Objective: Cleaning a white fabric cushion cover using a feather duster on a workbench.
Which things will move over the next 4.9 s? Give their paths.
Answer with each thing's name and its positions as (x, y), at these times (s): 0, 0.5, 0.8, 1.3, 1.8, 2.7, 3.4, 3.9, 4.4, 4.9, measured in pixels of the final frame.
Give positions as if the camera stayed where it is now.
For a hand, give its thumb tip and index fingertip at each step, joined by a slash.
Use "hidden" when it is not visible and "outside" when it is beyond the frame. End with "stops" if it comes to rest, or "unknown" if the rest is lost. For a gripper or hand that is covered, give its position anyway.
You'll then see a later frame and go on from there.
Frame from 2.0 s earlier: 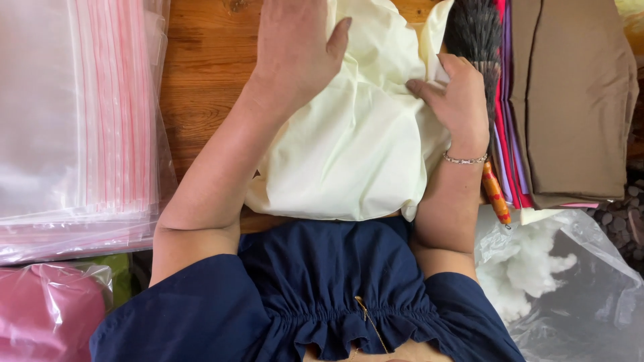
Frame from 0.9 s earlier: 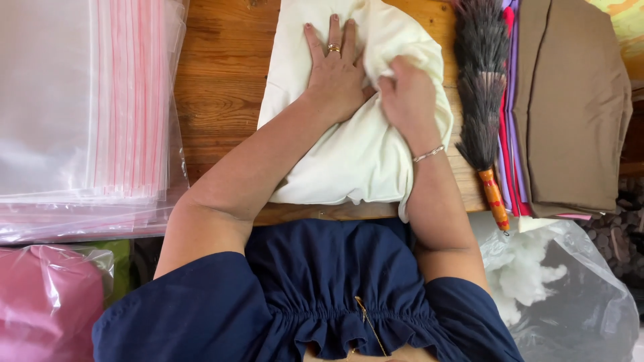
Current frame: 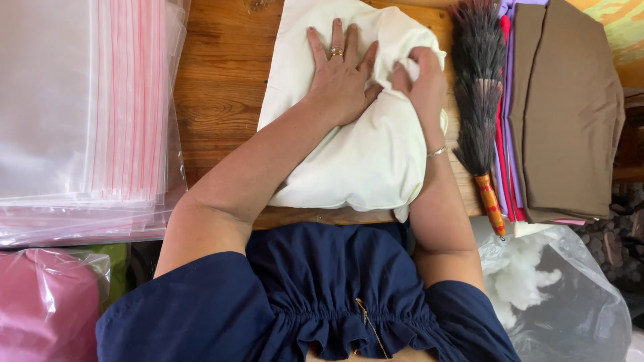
white fabric cushion: (352, 109) (355, 108) (343, 111) (352, 111) (342, 114) (351, 114) (344, 117) (355, 115) (376, 131) (355, 142)
left hand: (382, 83)/(376, 44) (382, 84)/(379, 45) (368, 92)/(363, 49) (381, 84)/(378, 44) (374, 84)/(364, 61) (382, 85)/(381, 47) (372, 83)/(359, 77) (329, 62)/(336, 43) (347, 77)/(331, 58) (394, 87)/(384, 67)
right hand: (399, 66)/(407, 61) (423, 69)/(455, 47) (360, 95)/(374, 89) (436, 69)/(454, 55) (380, 84)/(382, 76) (426, 70)/(440, 49) (386, 89)/(389, 72) (442, 76)/(472, 69) (524, 93)/(521, 76) (364, 158)/(357, 134)

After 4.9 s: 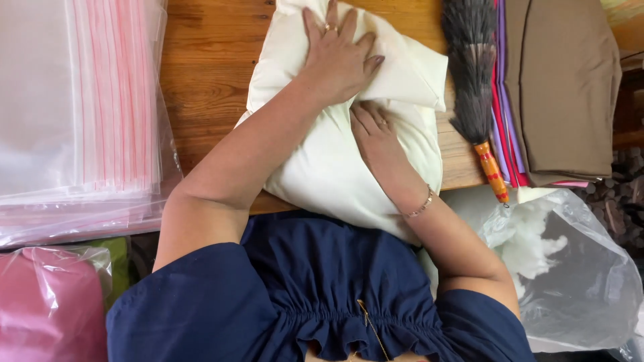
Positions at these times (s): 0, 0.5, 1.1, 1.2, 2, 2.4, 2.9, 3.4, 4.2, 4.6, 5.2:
white fabric cushion: (347, 119) (347, 116) (356, 101) (373, 109) (330, 122) (327, 118) (328, 114) (323, 111) (320, 120) (313, 107) (315, 98)
left hand: (382, 56)/(371, 38) (345, 55)/(352, 18) (303, 34)/(315, 38) (302, 39)/(313, 46) (356, 59)/(353, 23) (355, 66)/(353, 27) (361, 68)/(357, 35) (364, 71)/(368, 42) (350, 64)/(356, 33) (313, 14)/outside (324, 41)/(339, 6)
right hand: (359, 135)/(349, 110) (354, 110)/(364, 74) (438, 129)/(444, 99) (476, 107)/(482, 70) (383, 75)/(390, 55) (403, 69)/(398, 49) (400, 46)/(410, 29) (401, 40)/outside (405, 50)/(395, 43) (399, 64)/(404, 74) (382, 60)/(383, 49)

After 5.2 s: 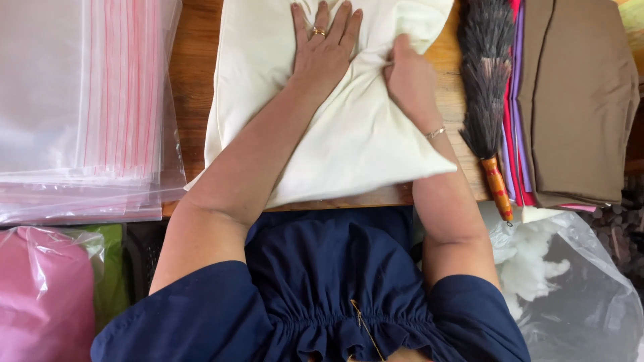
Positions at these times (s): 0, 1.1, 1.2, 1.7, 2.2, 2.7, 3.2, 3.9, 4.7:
white fabric cushion: (324, 101) (380, 120) (387, 122) (346, 125) (345, 116) (343, 113) (340, 114) (333, 115) (345, 114)
left hand: (337, 44)/(356, 10) (327, 46)/(331, 57) (347, 60)/(328, 48) (378, 84)/(376, 43) (377, 84)/(372, 42) (376, 83)/(372, 41) (373, 82)/(365, 45) (387, 90)/(393, 44) (388, 85)/(379, 61)
right hand: (394, 68)/(396, 57) (511, 83)/(489, 68) (520, 47)/(524, 33) (405, 61)/(424, 47) (415, 37)/(433, 41) (408, 31)/(426, 40) (410, 35)/(420, 57) (386, 102)/(384, 91) (416, 56)/(429, 44)

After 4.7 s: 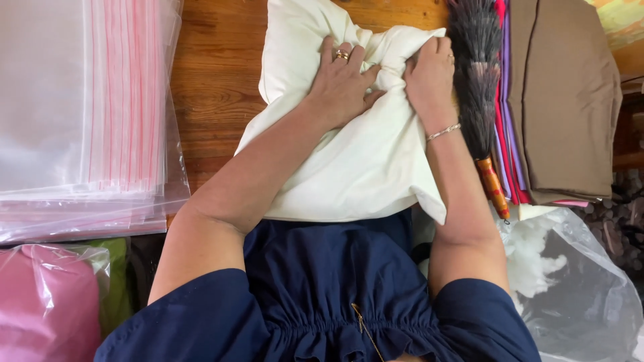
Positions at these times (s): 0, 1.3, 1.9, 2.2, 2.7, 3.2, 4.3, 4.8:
white fabric cushion: (344, 121) (348, 122) (406, 120) (375, 121) (368, 122) (359, 126) (353, 122) (345, 132)
left hand: (386, 92)/(376, 69) (365, 76)/(361, 24) (344, 75)/(342, 89) (359, 65)/(328, 38) (339, 90)/(339, 40) (337, 78)/(316, 54) (321, 83)/(324, 70) (332, 82)/(339, 66)
right hand: (411, 63)/(423, 52) (398, 118)/(434, 63) (473, 29)/outside (366, 109)/(368, 78) (384, 123)/(382, 102) (400, 125)/(408, 115) (410, 90)/(439, 98) (366, 86)/(372, 86)

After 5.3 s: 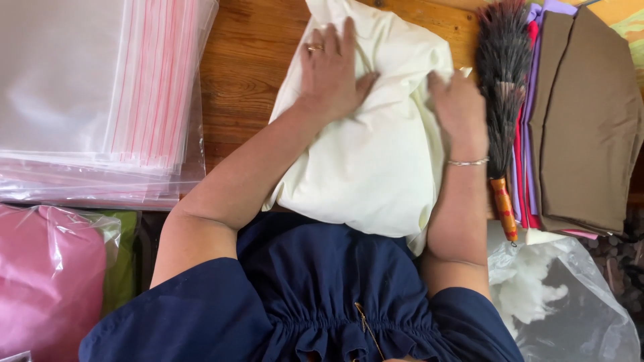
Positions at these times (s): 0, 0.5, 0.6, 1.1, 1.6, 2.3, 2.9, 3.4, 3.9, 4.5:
white fabric cushion: (362, 123) (367, 118) (369, 117) (366, 114) (357, 116) (364, 108) (358, 122) (351, 127) (358, 114) (392, 137)
left hand: (377, 76)/(355, 20) (349, 28)/outside (359, 27)/outside (352, 28)/outside (355, 32)/(319, 16) (344, 52)/(334, 29) (374, 88)/(367, 77) (371, 89)/(360, 30) (356, 73)/(341, 3) (352, 115)/(332, 106)
right hand: (424, 75)/(437, 80) (486, 57)/(488, 61) (476, 55)/(467, 65) (463, 55)/(476, 63) (431, 69)/(445, 64) (461, 64)/(469, 70) (418, 70)/(423, 59) (378, 73)/(385, 64) (405, 155)/(425, 105) (483, 123)/(491, 100)

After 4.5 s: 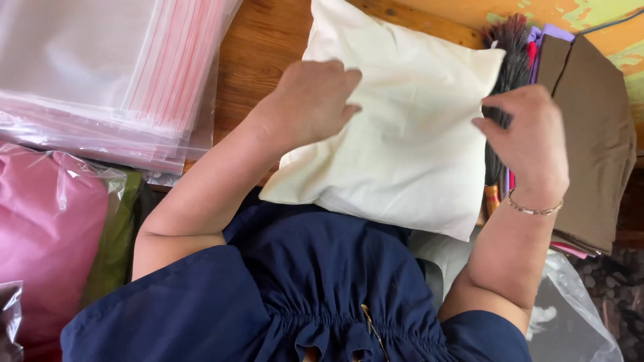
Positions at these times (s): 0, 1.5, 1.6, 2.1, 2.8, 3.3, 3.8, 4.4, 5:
white fabric cushion: (390, 126) (369, 108) (364, 121) (379, 110) (372, 102) (373, 98) (373, 103) (373, 110) (386, 120)
left hand: (355, 98)/(338, 89) (389, 56)/(376, 19) (383, 61)/(374, 41) (366, 43)/(334, 37) (374, 39)/(376, 24) (368, 37)/(371, 8) (373, 32)/(366, 17) (395, 67)/(392, 32) (404, 114)/(413, 77)
right hand: (476, 121)/(484, 101) (415, 82)/(423, 62) (416, 87)/(418, 73) (430, 56)/(437, 38) (369, 82)/(380, 61) (357, 100)/(353, 81) (359, 93)/(360, 63) (440, 68)/(455, 61) (401, 152)/(417, 115)

